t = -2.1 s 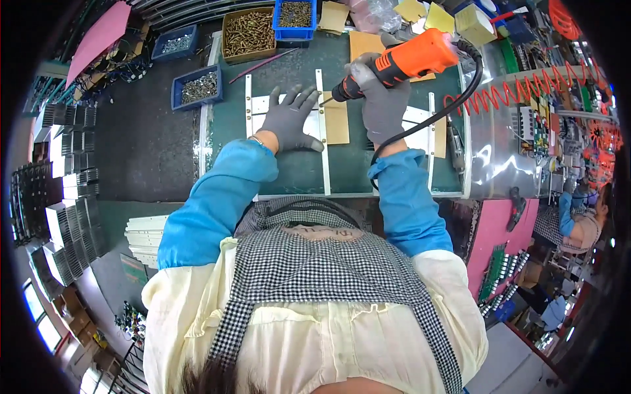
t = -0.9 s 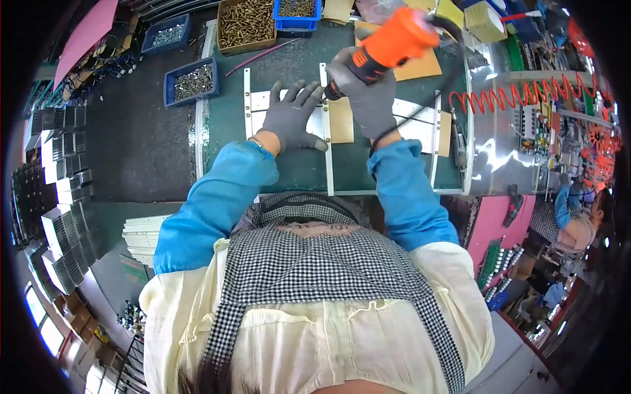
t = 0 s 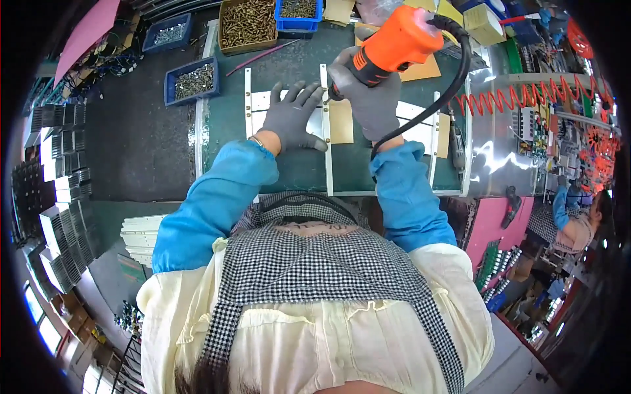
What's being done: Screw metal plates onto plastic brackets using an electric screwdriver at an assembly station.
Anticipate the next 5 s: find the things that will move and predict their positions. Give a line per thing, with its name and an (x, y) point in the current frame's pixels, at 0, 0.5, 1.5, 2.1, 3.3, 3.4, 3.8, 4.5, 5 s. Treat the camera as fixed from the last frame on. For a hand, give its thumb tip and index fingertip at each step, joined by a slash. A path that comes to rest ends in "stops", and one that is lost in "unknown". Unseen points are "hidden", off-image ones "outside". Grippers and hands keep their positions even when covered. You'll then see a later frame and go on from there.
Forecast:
orange corded electric screwdriver: (385, 53) (415, 63) (387, 53) (425, 116) (392, 113) (394, 110) (396, 116) (400, 115) (323, 48)
right hand: (333, 72)/(356, 38) (358, 70)/(365, 55) (337, 70)/(354, 46) (376, 117)/(405, 76) (341, 121)/(362, 92) (342, 121)/(367, 81) (344, 119)/(368, 88) (354, 123)/(383, 81) (270, 63)/(280, 42)

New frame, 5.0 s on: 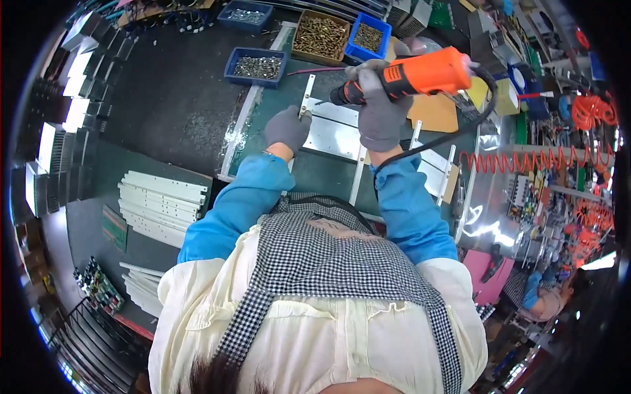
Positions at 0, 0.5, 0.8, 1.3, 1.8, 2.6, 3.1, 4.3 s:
orange corded electric screwdriver: (404, 79) (368, 63) (360, 56) (337, 42) (357, 58) (330, 53) (357, 88) (322, 105)
left hand: (307, 114)/(296, 117) (308, 116)/(297, 116) (308, 116)/(297, 117) (307, 116)/(297, 115) (308, 116)/(298, 115) (307, 115)/(297, 116) (307, 140)/(295, 121) (303, 138)/(294, 122)
right hand: (363, 74)/(373, 62) (328, 67)/(354, 38) (321, 65)/(341, 38) (298, 65)/(314, 32) (315, 70)/(337, 37) (294, 77)/(311, 42) (315, 101)/(329, 64) (287, 132)/(295, 103)

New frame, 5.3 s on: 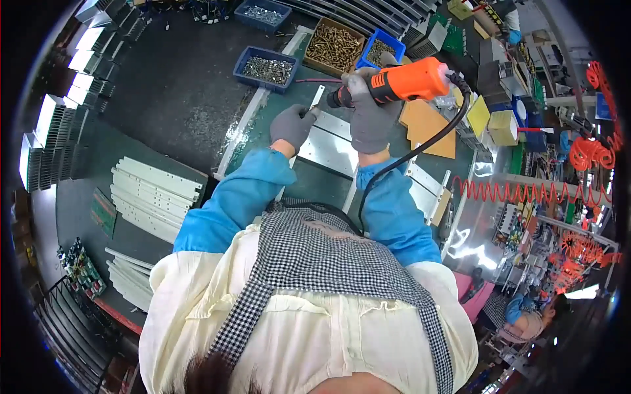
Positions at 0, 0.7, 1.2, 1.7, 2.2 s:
orange corded electric screwdriver: (390, 85) (351, 44) (351, 37) (424, 165) (416, 264)
left hand: (316, 112)/(305, 113) (315, 112)/(305, 113) (305, 106)/(299, 107) (307, 108)/(295, 107) (287, 120)/(284, 123)
right hand: (351, 79)/(378, 59) (314, 65)/(330, 41) (323, 61)/(350, 42) (391, 167)/(424, 147) (425, 261)/(426, 253)

